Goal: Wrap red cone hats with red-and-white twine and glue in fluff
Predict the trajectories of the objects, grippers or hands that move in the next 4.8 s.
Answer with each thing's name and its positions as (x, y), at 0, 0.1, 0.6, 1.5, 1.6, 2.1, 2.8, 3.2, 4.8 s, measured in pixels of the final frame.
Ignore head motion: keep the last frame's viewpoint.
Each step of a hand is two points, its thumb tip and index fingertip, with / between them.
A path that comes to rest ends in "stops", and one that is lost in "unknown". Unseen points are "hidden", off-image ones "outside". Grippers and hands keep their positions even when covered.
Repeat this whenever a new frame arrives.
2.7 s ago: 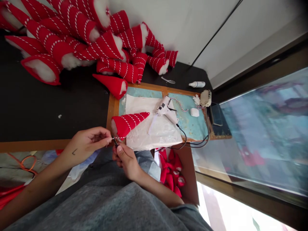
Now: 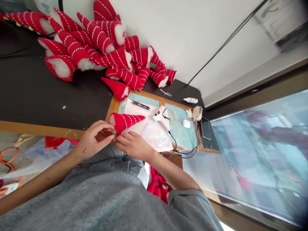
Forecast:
red cone hat wrapped in twine: (125, 122) (125, 120) (126, 117) (127, 128) (127, 128) (124, 124) (127, 125) (124, 117) (121, 111)
white hot glue gun: (161, 116) (161, 116) (161, 116) (161, 116) (161, 116) (161, 116) (161, 116) (161, 116) (144, 147)
left hand: (113, 133)/(114, 130) (116, 132)/(114, 128) (114, 119)/(113, 119) (120, 109)/(117, 111) (120, 109)/(117, 111) (115, 112)/(113, 113) (119, 111)/(114, 108) (125, 101)/(124, 101) (111, 122)/(127, 128)
right hand: (117, 144)/(117, 145) (117, 144)/(117, 145) (119, 140)/(118, 141) (115, 119)/(112, 116) (116, 118)/(112, 116) (120, 109)/(116, 110) (116, 111)/(118, 109) (121, 97)/(127, 100) (139, 152)/(144, 155)

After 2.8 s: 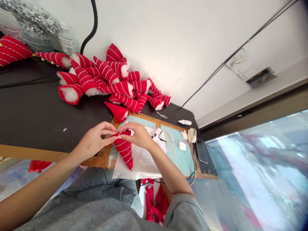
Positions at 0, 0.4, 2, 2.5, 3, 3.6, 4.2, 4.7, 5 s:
red cone hat wrapped in twine: (124, 148) (122, 141) (120, 135) (119, 135) (119, 134) (120, 131) (121, 129) (123, 131) (123, 131)
white hot glue gun: (157, 136) (157, 136) (140, 174) (140, 174) (144, 177) (153, 141) stops
left hand: (118, 136)/(114, 132) (125, 126)/(124, 126) (109, 146)/(124, 153) unknown
right hand: (116, 135)/(118, 133) (122, 124)/(127, 126) (135, 180)/(139, 184) (136, 179)/(139, 184) (142, 181)/(144, 182) (153, 147)/(156, 138) (129, 143)/(124, 146) (128, 137)/(126, 139) (129, 138)/(127, 140)

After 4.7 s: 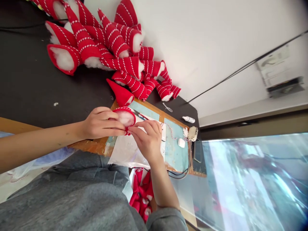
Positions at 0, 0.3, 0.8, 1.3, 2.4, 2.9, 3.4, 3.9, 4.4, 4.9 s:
red cone hat wrapped in twine: (125, 118) (125, 119) (124, 118) (125, 119) (124, 118) (124, 118) (124, 117) (124, 117) (124, 118) (125, 109)
left hand: (120, 130)/(124, 133) (120, 129)/(124, 133) (120, 130)/(124, 132) (120, 129)/(125, 132) (120, 127)/(123, 132) (119, 127)/(123, 131) (120, 128)/(123, 131) (120, 129)/(123, 133) (118, 128)/(118, 128) (125, 106)/(121, 107)
right hand: (130, 127)/(129, 128) (132, 128)/(129, 130) (135, 139)/(127, 136) (171, 144)/(160, 150) (144, 140)/(141, 139) (139, 144)/(133, 144) (133, 140)/(129, 126) (130, 140)/(128, 124) (174, 149)/(173, 152) (160, 144)/(159, 143)

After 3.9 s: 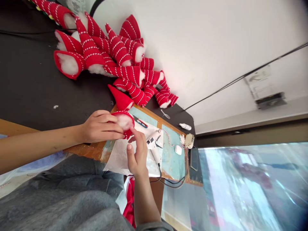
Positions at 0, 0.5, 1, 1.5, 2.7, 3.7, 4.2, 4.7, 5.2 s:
red cone hat wrapped in twine: (124, 123) (124, 123) (134, 119) (134, 150) (123, 147) (119, 151) stops
white hot glue gun: (154, 142) (154, 142) (154, 142) (154, 142) (152, 140) (133, 163) (129, 163) stops
left hand: (120, 134)/(122, 138) (118, 133)/(117, 133) (126, 112)/(122, 112) (126, 125)/(120, 116) (113, 134)/(112, 133) stops
right hand: (129, 145)/(128, 130) (172, 155)/(171, 158) (159, 150)/(158, 149) (155, 155)/(155, 152) (153, 150)/(156, 139) (126, 167)/(128, 173) (121, 167)/(125, 174) (122, 167)/(124, 173) (121, 166)/(122, 171)

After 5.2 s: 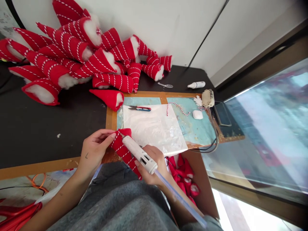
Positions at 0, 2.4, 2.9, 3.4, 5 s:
red cone hat wrapped in twine: (124, 150) (111, 143) (121, 148) hidden (101, 148)
white hot glue gun: (141, 155) (169, 144) (162, 119) (175, 122) (175, 122)
right hand: (136, 160)/(140, 163) (157, 151)/(155, 147) (166, 127)/(166, 121) (153, 126)/(151, 119) unknown

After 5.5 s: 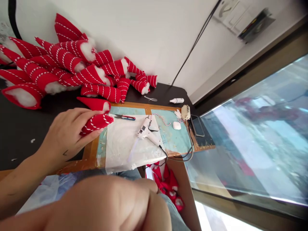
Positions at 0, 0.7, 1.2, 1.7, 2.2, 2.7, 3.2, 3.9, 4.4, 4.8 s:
red cone hat wrapped in twine: (95, 123) (98, 124) (100, 123) (102, 122) (99, 122) (99, 121) (100, 121) (78, 143) (80, 127) (88, 113)
white hot glue gun: (146, 129) (147, 128) (151, 131) (145, 151) (143, 149) (144, 149) (142, 150) (142, 128) (141, 132) (143, 130)
left hand: (99, 126)/(99, 114) (95, 128)/(101, 118) (98, 125)/(105, 121) (99, 125)/(111, 123) (98, 125)/(111, 124) (100, 124)/(108, 118) (102, 125)/(109, 117) (79, 113)/(103, 115) (77, 99)/(99, 110) (87, 84)/(108, 98)

